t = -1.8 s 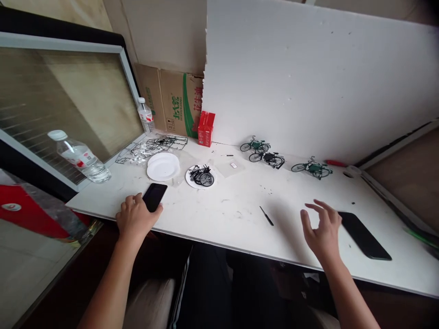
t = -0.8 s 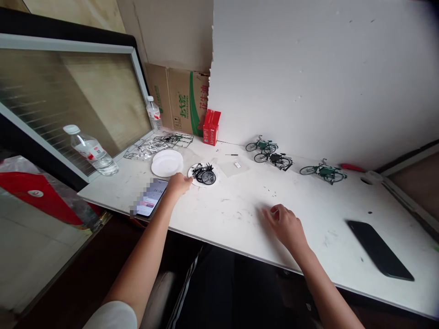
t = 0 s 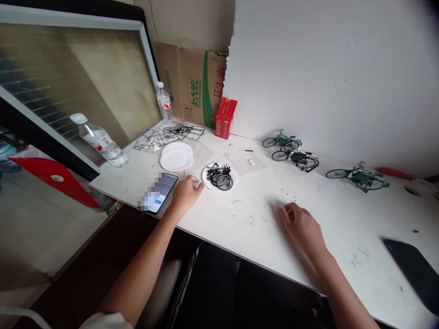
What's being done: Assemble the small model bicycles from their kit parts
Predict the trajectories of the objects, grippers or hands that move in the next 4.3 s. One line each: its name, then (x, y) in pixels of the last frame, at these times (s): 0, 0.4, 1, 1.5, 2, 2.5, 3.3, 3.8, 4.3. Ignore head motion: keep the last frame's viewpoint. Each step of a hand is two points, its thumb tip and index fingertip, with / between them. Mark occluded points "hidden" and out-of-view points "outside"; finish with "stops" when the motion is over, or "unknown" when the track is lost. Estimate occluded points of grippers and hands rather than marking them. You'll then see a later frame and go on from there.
black tweezers: (283, 214) (285, 219) (286, 220) (286, 219) (287, 219) (287, 219) (284, 218) (286, 219) (294, 218)
left hand: (202, 184)/(198, 184) (159, 214)/(155, 203) (151, 197)/(154, 188) (143, 185)/(157, 181) (153, 185)/(156, 175) (158, 187)/(159, 177) (202, 180)/(194, 183) (204, 181)/(199, 182) (209, 183)/(205, 186)
right hand: (279, 207)/(284, 215) (286, 204)/(286, 214) (287, 204)/(287, 215) (289, 204)/(288, 215) (289, 204)/(288, 215) (288, 204)/(288, 215) (282, 218)/(286, 219) (286, 217)/(286, 219) (294, 219)/(292, 220)

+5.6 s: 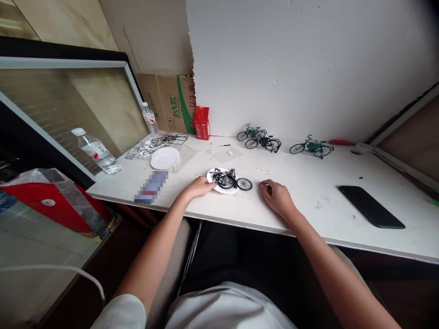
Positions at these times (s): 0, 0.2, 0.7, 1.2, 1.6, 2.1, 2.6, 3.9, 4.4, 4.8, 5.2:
white paper plate: (222, 180) (227, 183) (228, 184) (221, 181) (213, 176) (190, 157) (161, 159) (166, 162) stops
black tweezers: (266, 186) (266, 187) (262, 187) (262, 187) (262, 186) (263, 186) (264, 186) (280, 192) hidden hidden hidden
bunch of black model bicycle parts: (226, 179) (231, 180) (237, 181) (242, 183) (240, 182) (240, 182) (240, 182) (245, 184) stops
black model bicycle wheel: hidden hidden hidden hidden hidden hidden hidden hidden hidden (259, 192) (256, 184)
right hand: (262, 185)/(260, 185) (261, 184)/(260, 184) (256, 187)/(257, 185) (257, 186)/(257, 185) (258, 186)/(259, 185) (259, 186)/(258, 185) (261, 185)/(259, 183) (249, 196)/(245, 185) (246, 199)/(248, 187) (248, 195)/(249, 190) (257, 186)/(254, 188)

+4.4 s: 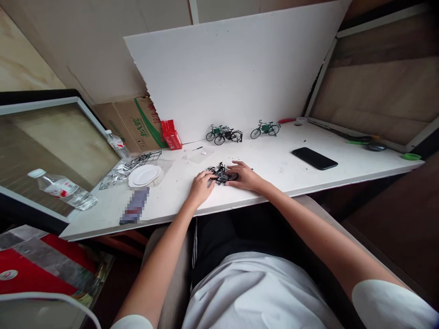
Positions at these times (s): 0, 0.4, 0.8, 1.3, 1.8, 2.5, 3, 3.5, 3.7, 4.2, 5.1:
black model bicycle wheel: hidden (233, 174) (228, 168) (230, 165) (230, 166) (237, 164) (243, 164) stops
curved black model mudguard: hidden hidden hidden (208, 171) (208, 171) (203, 170) (195, 182) (184, 181) stops
black model chain guard: hidden hidden hidden hidden hidden hidden hidden hidden hidden (210, 180) (221, 182)
left hand: (214, 180)/(217, 177) (212, 178)/(214, 176) (212, 176)/(213, 174) (209, 174)/(208, 173) (207, 173)/(208, 173) (203, 170)/(205, 172) (195, 172)/(197, 176) (214, 179)/(215, 170) (224, 189)/(224, 176) (213, 181)/(213, 177) (214, 180)/(216, 176)
right hand: (226, 184)/(225, 175) (226, 180)/(226, 177) (230, 170)/(230, 173) (235, 164)/(235, 167) (234, 165)/(233, 168) (243, 158)/(243, 165) (249, 159)/(248, 159) (241, 165)/(238, 164) (229, 178)/(226, 172) (235, 177)/(230, 171) (228, 179)/(226, 171)

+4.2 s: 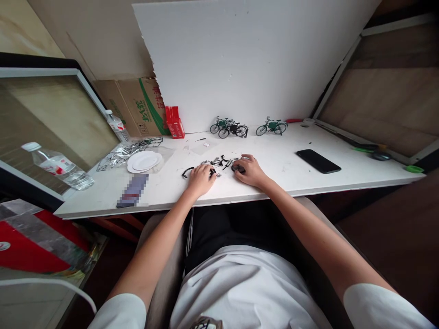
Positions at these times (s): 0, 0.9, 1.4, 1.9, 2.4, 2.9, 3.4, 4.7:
black model chain guard: (212, 172) (222, 175) (222, 175) (222, 175) (222, 175) (222, 175) (217, 175) (209, 159)
left hand: (215, 174)/(215, 170) (216, 173)/(218, 169) (218, 174)/(215, 168) (218, 174)/(215, 168) (218, 179)/(218, 167) (223, 182)/(224, 172) (222, 179)/(224, 172) (206, 159)/(208, 165)
right hand: (236, 172)/(232, 166) (230, 173)/(228, 165) (231, 172)/(230, 165) (232, 172)/(232, 157) (236, 165)/(234, 155) (238, 164)/(236, 153) (235, 167)/(233, 159) (235, 167)/(233, 167)

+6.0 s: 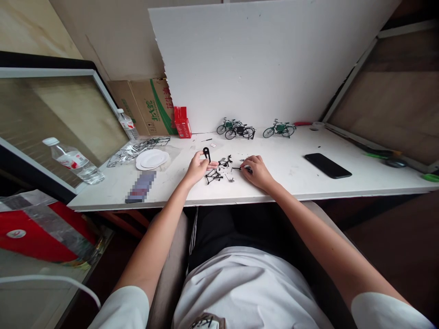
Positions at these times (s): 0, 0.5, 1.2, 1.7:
black model chain guard: (206, 154) (206, 149) (220, 158) (235, 170)
left hand: (211, 158)/(208, 156) (209, 150)/(207, 155) (219, 162)/(217, 160) (229, 173)/(229, 168)

